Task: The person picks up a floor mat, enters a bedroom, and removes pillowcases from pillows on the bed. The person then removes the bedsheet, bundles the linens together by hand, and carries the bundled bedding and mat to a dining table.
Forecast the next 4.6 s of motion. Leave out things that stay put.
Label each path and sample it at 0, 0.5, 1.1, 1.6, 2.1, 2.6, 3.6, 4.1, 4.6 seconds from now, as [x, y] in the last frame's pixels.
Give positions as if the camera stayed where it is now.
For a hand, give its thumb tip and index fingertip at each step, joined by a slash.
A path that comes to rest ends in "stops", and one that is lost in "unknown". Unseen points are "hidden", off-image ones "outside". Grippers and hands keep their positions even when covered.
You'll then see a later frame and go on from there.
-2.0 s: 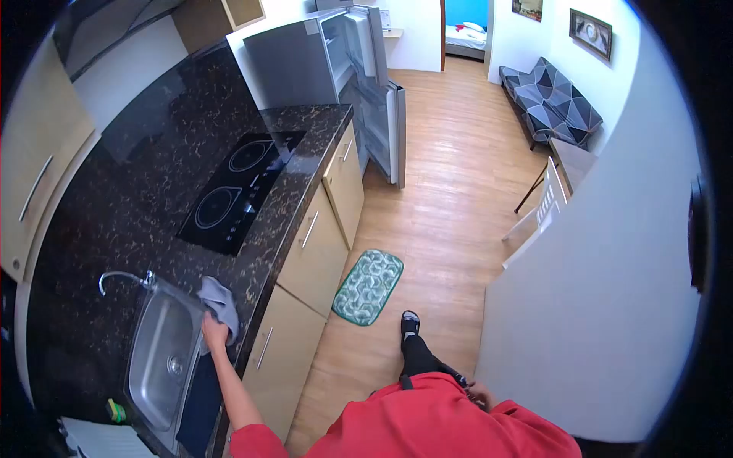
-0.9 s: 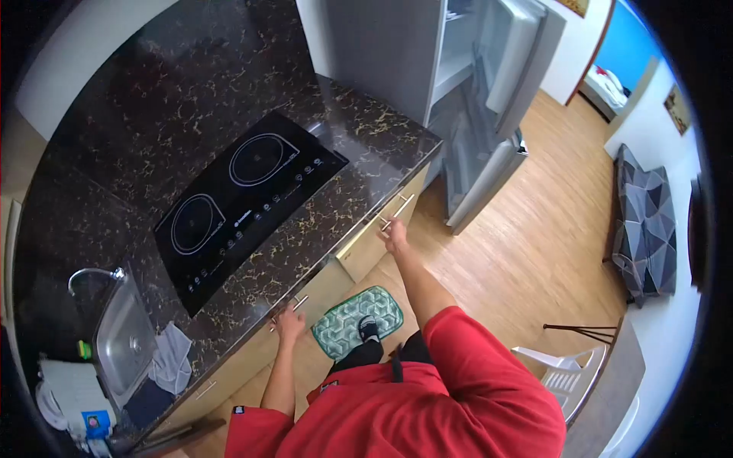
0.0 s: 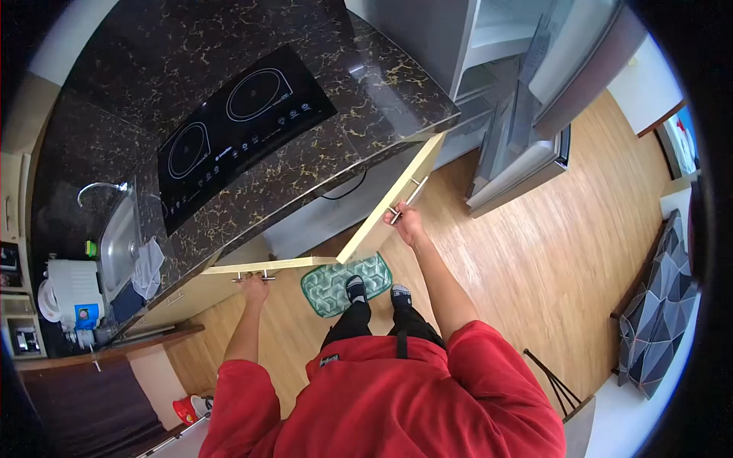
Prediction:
light wood cabinet door: [266, 269] [269, 272] [272, 249] [269, 248] [268, 251] [269, 247] [326, 237] [326, 237] hidden
light wood cabinet door with lock: [392, 199] [385, 195] [375, 186] [370, 189] [371, 190] [372, 186] [419, 191] stops
left hand: [266, 281]/[260, 278] [264, 283]/[260, 274] [262, 256]/[259, 255] [258, 251]/[256, 247] [259, 258]/[256, 254] [259, 250]/[255, 240] [256, 243]/[245, 248] unknown
right hand: [403, 200]/[396, 208] [392, 194]/[385, 202] [374, 174]/[367, 177] [380, 176]/[372, 179] [384, 176]/[376, 181] [376, 170]/[369, 173] [381, 272]/[391, 269] unknown

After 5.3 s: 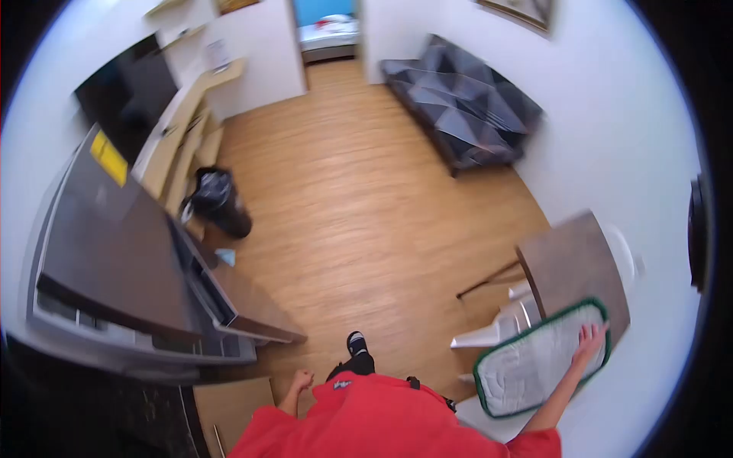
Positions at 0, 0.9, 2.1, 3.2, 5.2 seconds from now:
black trash bin lid: [211, 188] [211, 188] [211, 188] [210, 191] [153, 172]
left hand: [313, 372]/[311, 378] [234, 318]/[235, 325] [228, 184]/[231, 187] [202, 212]/[206, 215] [195, 165]/[191, 170]
right hand: [602, 323]/[599, 321] [388, 192]/[387, 191] [339, 147]/[339, 150] [213, 170]/[214, 173] [279, 133]/[282, 135]

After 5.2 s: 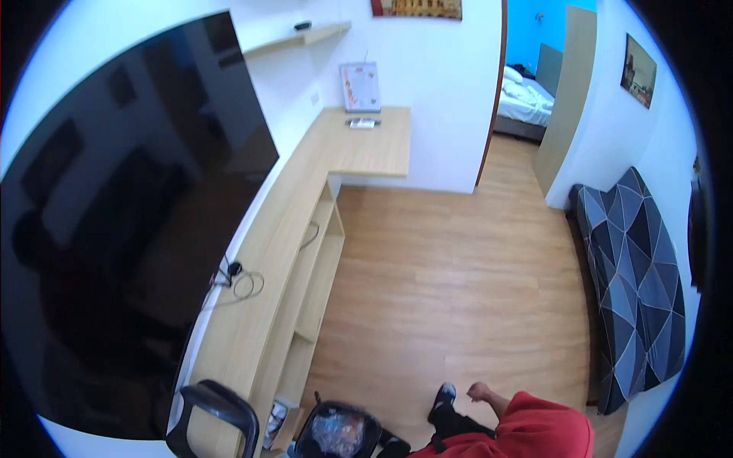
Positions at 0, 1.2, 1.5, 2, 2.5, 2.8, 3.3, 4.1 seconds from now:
white pillow: hidden [520, 94] [520, 94] [520, 94] [520, 94] [520, 94] [520, 94] [519, 68]
white pillowcase: hidden [520, 94] [520, 94] [520, 94] [520, 94] [520, 94] [520, 94] [519, 68]
left hand: [307, 449]/[296, 451] [484, 195]/[483, 200] [506, 160]/[505, 163] [503, 141]/[501, 143] [520, 94]/[520, 97] [512, 89]/[513, 92] [513, 92]/[513, 96] [522, 48]/[521, 49]
right hand: [470, 392]/[472, 394] [568, 269]/[566, 270] [564, 232]/[563, 234] [557, 132]/[556, 133] [545, 128]/[545, 129] [540, 101]/[541, 103] [542, 95]/[543, 97] [527, 56]/[527, 57]

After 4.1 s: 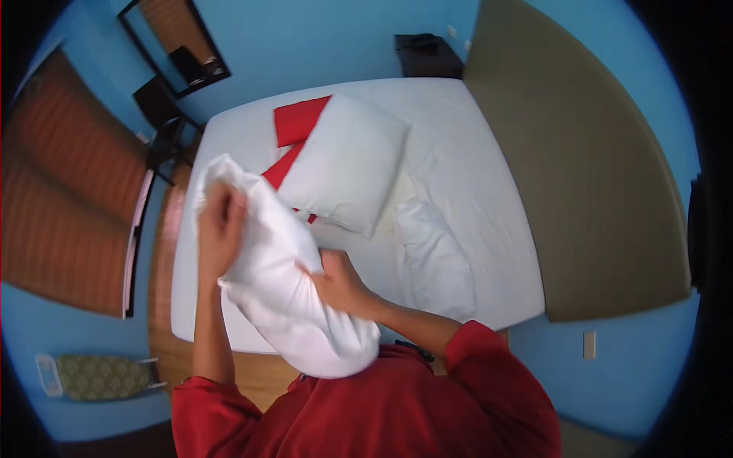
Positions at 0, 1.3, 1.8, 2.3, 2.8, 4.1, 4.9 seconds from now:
white pillow: [292, 275] [291, 323] [357, 250] [331, 265] [319, 214] [294, 157] [371, 253]
white pillowcase: [292, 275] [291, 322] [356, 258] [324, 271] [318, 223] [297, 203] [367, 264]
left hand: [248, 211]/[243, 217] [201, 354]/[206, 323] [262, 347]/[258, 342] [245, 266]/[243, 261] [310, 249]/[279, 240] [306, 280]/[295, 265] [415, 275]/[416, 268]
right hand: [304, 266]/[306, 264] [301, 299]/[260, 282] [325, 225]/[322, 217] [330, 335]/[335, 308] [263, 178]/[278, 169] [206, 54]/[223, 11] [438, 218]/[453, 220]

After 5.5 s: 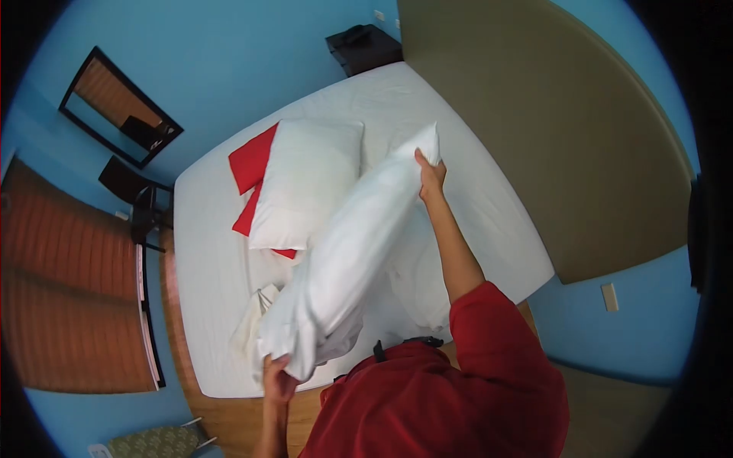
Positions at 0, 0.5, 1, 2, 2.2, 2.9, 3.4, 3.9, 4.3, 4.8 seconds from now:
white pillow: [347, 252] [406, 282] [416, 277] [403, 231] [399, 219] stops
white pillowcase: [304, 326] [379, 321] [386, 321] [224, 333] stops
white fitted bedsheet: [384, 143] [384, 143] [384, 143] [384, 143] [384, 143] [384, 143] [384, 143] [518, 216] [372, 298] [381, 309]
left hand: [287, 359]/[290, 341] [329, 315]/[321, 298] [444, 305]/[434, 280] unknown
right hand: [422, 154]/[427, 154] [457, 265]/[448, 269] [427, 247]/[462, 244] unknown

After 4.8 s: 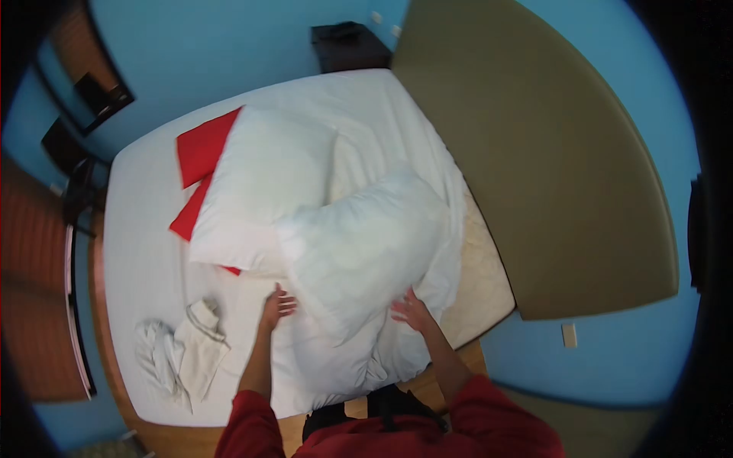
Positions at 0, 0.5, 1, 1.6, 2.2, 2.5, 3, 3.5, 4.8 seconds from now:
white pillow: [361, 250] [478, 287] [538, 301] [462, 264] stops
white pillow in smooth case: [261, 185] [261, 185] [261, 185] [261, 185] [250, 173] [322, 241] [325, 296] [316, 307] [324, 347]
white fitted bedsheet: [349, 349] [349, 349] [396, 240] [320, 262] [378, 149] stops
white towel: [326, 361] [326, 361] [326, 361] [242, 294] [221, 305] stops
left hand: [277, 286]/[286, 292] [404, 317]/[400, 316] [377, 328]/[380, 323] [264, 276]/[269, 277] [212, 193]/[205, 197] [388, 352]/[389, 347] [305, 413]/[297, 414] [298, 406]/[301, 406] [331, 356]/[311, 329]
right hand: [404, 290]/[401, 296] [577, 254]/[580, 243] [584, 283]/[588, 264] [508, 320]/[510, 310] [443, 373]/[445, 370] [456, 296]/[444, 287] [370, 258]/[385, 246] [365, 266]/[375, 269] [405, 309]/[401, 289]

